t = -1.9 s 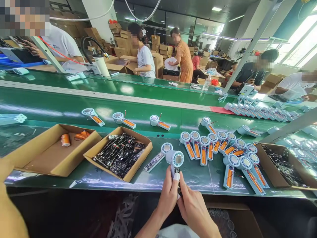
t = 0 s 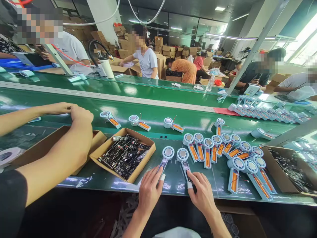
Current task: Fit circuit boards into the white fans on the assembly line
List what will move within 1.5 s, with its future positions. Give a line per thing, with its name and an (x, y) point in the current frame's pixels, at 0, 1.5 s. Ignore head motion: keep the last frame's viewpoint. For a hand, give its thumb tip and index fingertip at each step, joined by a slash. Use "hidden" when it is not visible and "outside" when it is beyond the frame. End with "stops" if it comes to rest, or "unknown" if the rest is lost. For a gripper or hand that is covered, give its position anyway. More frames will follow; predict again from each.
right hand: (193, 187)/(187, 172) (189, 180)/(186, 166)

